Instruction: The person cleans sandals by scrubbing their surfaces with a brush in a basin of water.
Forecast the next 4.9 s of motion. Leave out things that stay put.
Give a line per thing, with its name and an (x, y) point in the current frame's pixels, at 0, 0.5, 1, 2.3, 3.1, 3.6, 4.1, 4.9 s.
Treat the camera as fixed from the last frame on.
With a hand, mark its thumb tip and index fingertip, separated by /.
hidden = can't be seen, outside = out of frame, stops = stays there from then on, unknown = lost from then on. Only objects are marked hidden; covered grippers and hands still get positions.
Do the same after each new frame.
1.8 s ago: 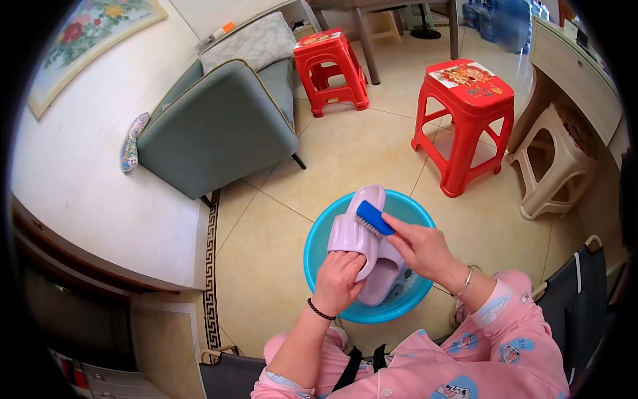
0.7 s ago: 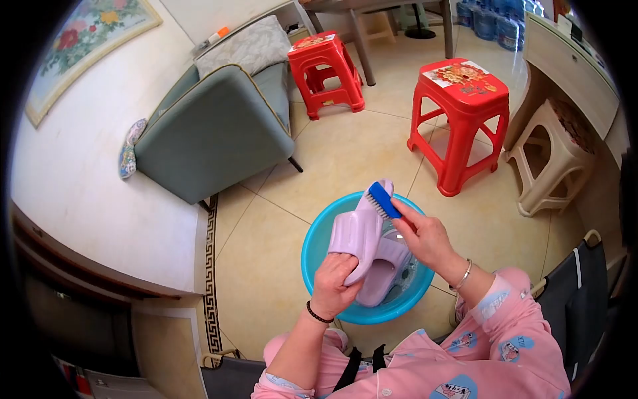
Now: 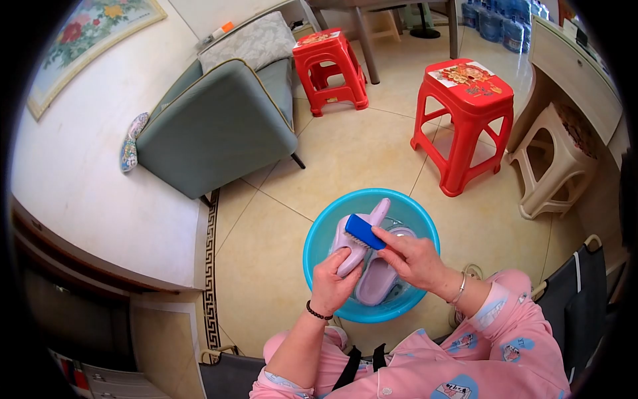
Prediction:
lilac slide sandal: (359, 237) (356, 236) (358, 233) (355, 241) (348, 237) (346, 238) (364, 239) (350, 249)
blue scrub brush with red handle: (368, 234) (363, 242) (381, 218) (368, 236) (368, 234) (366, 236) (360, 250) (369, 235)
left hand: (361, 265)/(355, 252) (358, 261)/(349, 247) (356, 258)/(346, 245) (337, 249)/(332, 243) (335, 251)/(325, 237) (338, 252)/(328, 238) (333, 251)/(326, 236) (347, 249)/(341, 238)
right hand: (381, 255)/(375, 233) (377, 262)/(370, 237) (393, 236)/(389, 216) (379, 255)/(376, 229) (380, 255)/(377, 228) (377, 258)/(374, 231) (373, 269)/(367, 243) (384, 254)/(378, 227)

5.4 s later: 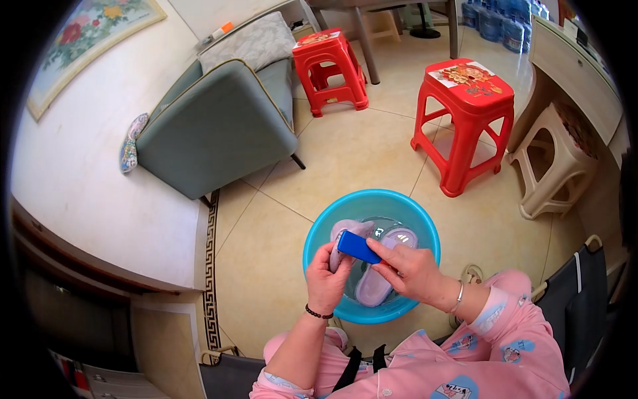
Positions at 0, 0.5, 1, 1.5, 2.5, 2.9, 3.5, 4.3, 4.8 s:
lilac slide sandal: (346, 239) (344, 240) (340, 240) (337, 235) (353, 250) (358, 242) (353, 228) (369, 228) (368, 225)
blue scrub brush with red handle: (361, 249) (375, 228) (363, 248) (366, 243) (371, 238) (380, 227) (388, 210) (363, 246) (359, 256)
left hand: (350, 255)/(344, 243) (354, 255)/(347, 241) (354, 258)/(349, 242) (352, 258)/(347, 242) (356, 261)/(346, 244) (338, 254)/(330, 239) (317, 253)/(327, 229) (323, 240)/(347, 230) (323, 242)/(344, 233)
right hand: (376, 270)/(369, 242) (389, 251)/(385, 225) (378, 267)/(371, 240) (381, 264)/(376, 238) (382, 256)/(379, 234) (388, 249)/(387, 228) (396, 229)/(391, 226) (375, 269)/(368, 241) (373, 276)/(364, 248)

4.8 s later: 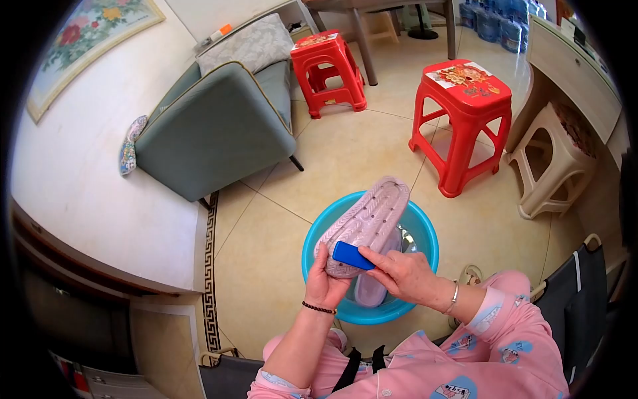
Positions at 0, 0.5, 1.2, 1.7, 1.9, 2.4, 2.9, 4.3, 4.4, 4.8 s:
lilac slide sandal: (365, 226) (353, 226) (352, 227) (357, 226) (345, 226) (353, 229) (363, 230) (352, 231) stops
blue scrub brush with red handle: (356, 257) (380, 215) (366, 235) (356, 260) (367, 233) (350, 266) (354, 257) (371, 234) (376, 225) (364, 244)
left hand: (320, 244)/(341, 234) (324, 247)/(330, 232) (323, 249)/(326, 237) (313, 251)/(325, 239) (317, 246)/(326, 232) (316, 242)/(339, 229) (322, 242)/(352, 231) (340, 250)/(341, 232) (339, 251)/(336, 231) (342, 256)/(338, 231)
right hand: (370, 276)/(361, 249) (386, 240)/(385, 211) (377, 254)/(374, 225) (368, 278)/(361, 248) (376, 255)/(374, 225) (365, 284)/(356, 256) (369, 274)/(364, 245) (379, 253)/(377, 228) (384, 244)/(384, 220) (376, 263)/(373, 233)

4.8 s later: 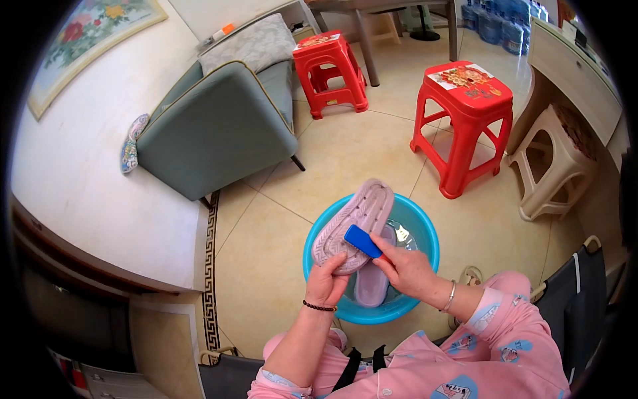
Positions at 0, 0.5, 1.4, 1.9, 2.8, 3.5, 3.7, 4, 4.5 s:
blue scrub brush with red handle: (366, 243) (384, 217) (374, 224) (379, 222) (378, 219) (384, 212) (383, 215) (368, 237) (375, 230)
left hand: (344, 255)/(340, 231) (347, 258)/(343, 232) (353, 260)/(352, 236) (338, 254)/(337, 231) (318, 245)/(324, 232) (317, 247)/(324, 243) (315, 248)/(321, 245) stops
right hand: (377, 262)/(375, 233) (390, 235)/(391, 211) (381, 248)/(381, 217) (387, 243)/(387, 216) (388, 241)/(389, 212) (389, 234)/(395, 205) (387, 238)/(395, 208) (373, 261)/(372, 230) (380, 253)/(386, 222)

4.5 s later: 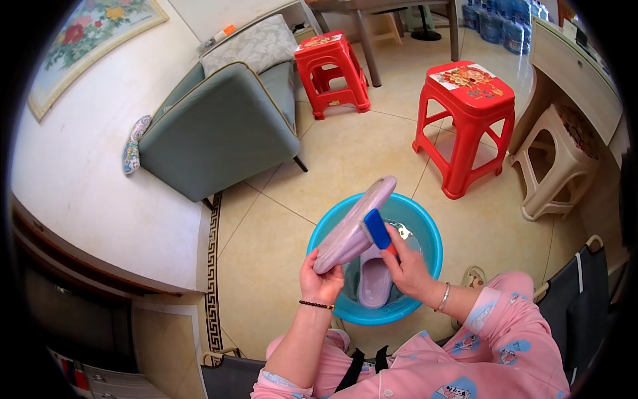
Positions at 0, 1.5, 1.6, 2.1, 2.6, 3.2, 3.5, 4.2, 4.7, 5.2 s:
lilac slide sandal: (353, 228) (354, 230) (354, 230) (355, 226) (359, 234) (360, 233) (365, 237) stops
blue scrub brush with red handle: (378, 230) (387, 218) (384, 223) (383, 219) (393, 209) (383, 218) (397, 206) (396, 207) (394, 208) (401, 203)
left hand: (314, 250)/(321, 247) (338, 253)/(340, 238) (342, 254)/(342, 240) (350, 260)/(348, 243) (354, 264)/(353, 243) (360, 269)/(358, 262) (369, 269)/(363, 266) (361, 280)/(363, 264) stops
right hand: (383, 254)/(388, 222) (395, 237)/(397, 216) (392, 243)/(393, 222) (394, 237)/(395, 218) (397, 230)/(399, 215) (393, 237)/(394, 216) (401, 224)/(403, 209) (400, 225)/(402, 212) (401, 224)/(405, 208) (408, 222)/(410, 206)

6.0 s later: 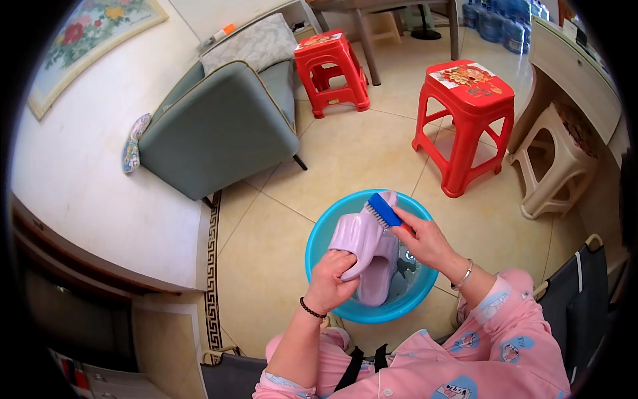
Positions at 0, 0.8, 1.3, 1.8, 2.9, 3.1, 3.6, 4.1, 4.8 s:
blue scrub brush with red handle: (385, 212) (403, 201) (397, 199) (391, 207) (364, 241) (375, 226) (377, 222) (378, 225) (361, 249)
left hand: (354, 276)/(357, 262) (356, 280)/(361, 266) (353, 266)/(351, 258) (340, 251)/(344, 236) (333, 242)/(347, 231) (335, 241)/(350, 230) (345, 248)/(354, 235) (338, 248)/(343, 234) (331, 240)/(344, 230)
right hand: (396, 228)/(395, 208) (409, 219)/(410, 202) (403, 218)/(405, 200) (396, 226)/(397, 198) (373, 265)/(366, 239) (384, 246)/(381, 220) (386, 241)/(383, 217) (386, 246)/(383, 220) (375, 268)/(367, 243)

